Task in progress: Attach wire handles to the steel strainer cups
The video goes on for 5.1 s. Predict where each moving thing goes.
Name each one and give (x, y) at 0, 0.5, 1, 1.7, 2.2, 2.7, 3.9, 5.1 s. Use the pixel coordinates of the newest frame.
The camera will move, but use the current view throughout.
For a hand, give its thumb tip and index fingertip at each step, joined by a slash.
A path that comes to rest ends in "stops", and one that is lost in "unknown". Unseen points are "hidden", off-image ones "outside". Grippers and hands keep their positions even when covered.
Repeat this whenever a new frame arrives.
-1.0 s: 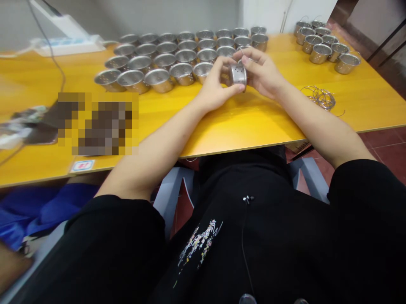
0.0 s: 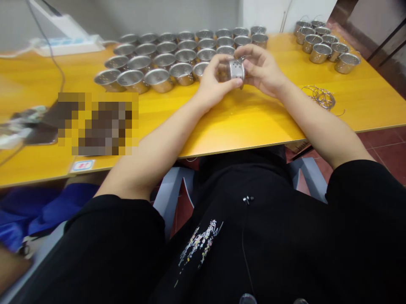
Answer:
thin wire handle: (244, 63) (242, 66) (242, 67) (243, 69) (243, 68) (244, 63) (239, 72) (241, 68)
right hand: (240, 64)/(239, 56) (240, 69)/(241, 55) (244, 69)/(240, 63) (238, 70)/(242, 65) (239, 70)/(244, 62) (241, 54)/(245, 51) (232, 74)/(237, 71) (236, 70)/(239, 61)

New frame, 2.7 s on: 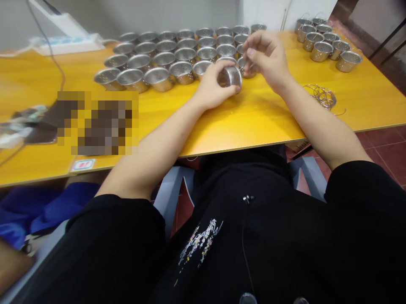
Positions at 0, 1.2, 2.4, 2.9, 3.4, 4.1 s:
thin wire handle: (244, 61) (239, 71) (241, 66) (241, 69) (242, 67) (241, 64)
left hand: (239, 89)/(234, 68) (241, 86)/(237, 67) (240, 80)/(239, 57) (240, 82)/(239, 57) (239, 76)/(237, 54) unknown
right hand: (242, 52)/(245, 49) (232, 73)/(237, 69) (236, 68)/(239, 60) (235, 74)/(238, 70) (240, 66)/(241, 65) (243, 65)/(241, 64)

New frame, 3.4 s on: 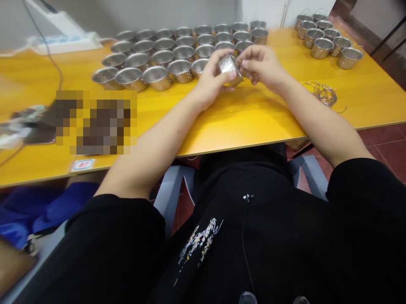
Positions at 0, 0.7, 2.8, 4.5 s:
steel strainer cup: (230, 69) hidden (222, 65) (227, 74)
thin wire handle: (241, 65) (240, 61) (239, 69) (239, 77)
right hand: (240, 64)/(240, 63) (242, 62)/(241, 61) (238, 72)/(245, 72) (232, 78)/(239, 79)

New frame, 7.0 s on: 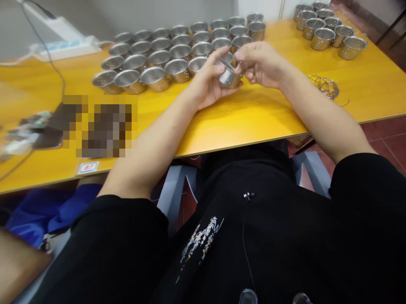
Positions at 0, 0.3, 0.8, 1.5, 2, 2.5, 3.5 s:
thin wire handle: (238, 63) (237, 63) (236, 62) (237, 57) (236, 59) (235, 66) (234, 72)
left hand: (226, 71)/(233, 43) (227, 73)/(232, 45) (232, 85)/(232, 43) (237, 93)/(232, 38) (235, 90)/(235, 40) (236, 92)/(237, 43) (235, 96)/(242, 40)
right hand: (237, 56)/(237, 56) (237, 56)/(235, 57) (237, 55)/(239, 53) (233, 46)/(239, 64) (229, 58)/(241, 68) (230, 65)/(241, 77) (235, 73)/(245, 81)

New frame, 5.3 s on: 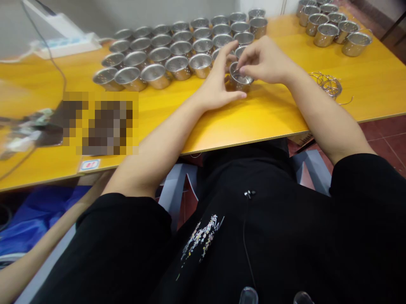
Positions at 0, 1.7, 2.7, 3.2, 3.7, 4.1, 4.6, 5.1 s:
thin wire handle: (240, 72) (239, 77) (235, 77) (236, 74) (236, 71) (235, 69) (240, 60) (239, 65)
left hand: (244, 98)/(247, 38) (240, 98)/(240, 56) (241, 96)/(242, 63) (240, 94)/(240, 61) (238, 91)/(243, 71) (241, 100)/(242, 94) (233, 90)/(237, 57) (235, 109)/(241, 96)
right hand: (241, 73)/(236, 73) (243, 80)/(237, 78) (241, 81)/(249, 84) (244, 77)/(253, 79) (241, 75)/(252, 77) (230, 70)/(238, 79) (237, 48)/(242, 66) (232, 67)/(240, 68)

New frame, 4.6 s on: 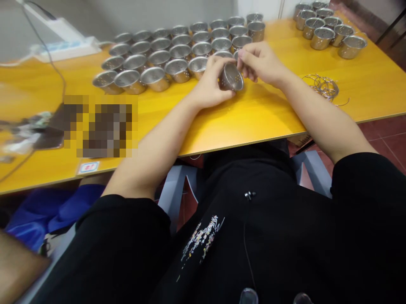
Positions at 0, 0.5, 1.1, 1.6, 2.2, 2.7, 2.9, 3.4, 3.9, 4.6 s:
thin wire handle: (239, 63) (237, 67) (236, 72) (234, 74) (236, 79) (235, 79) (237, 79) (238, 79) (238, 77) (239, 72)
left hand: (232, 92)/(236, 59) (234, 110)/(240, 98) (231, 102)/(247, 83) (235, 102)/(245, 91) (234, 97)/(241, 62) (238, 95)/(246, 62) (237, 97)/(245, 63) (239, 97)/(245, 63) (242, 96)/(251, 66) unknown
right hand: (235, 51)/(240, 68) (231, 69)/(239, 70) (234, 73)/(239, 81) (230, 78)/(240, 86) (241, 84)/(243, 91) (240, 85)/(244, 90) (240, 88)/(249, 88) (243, 84)/(248, 88) (243, 83)/(246, 88) (237, 78)/(235, 73)

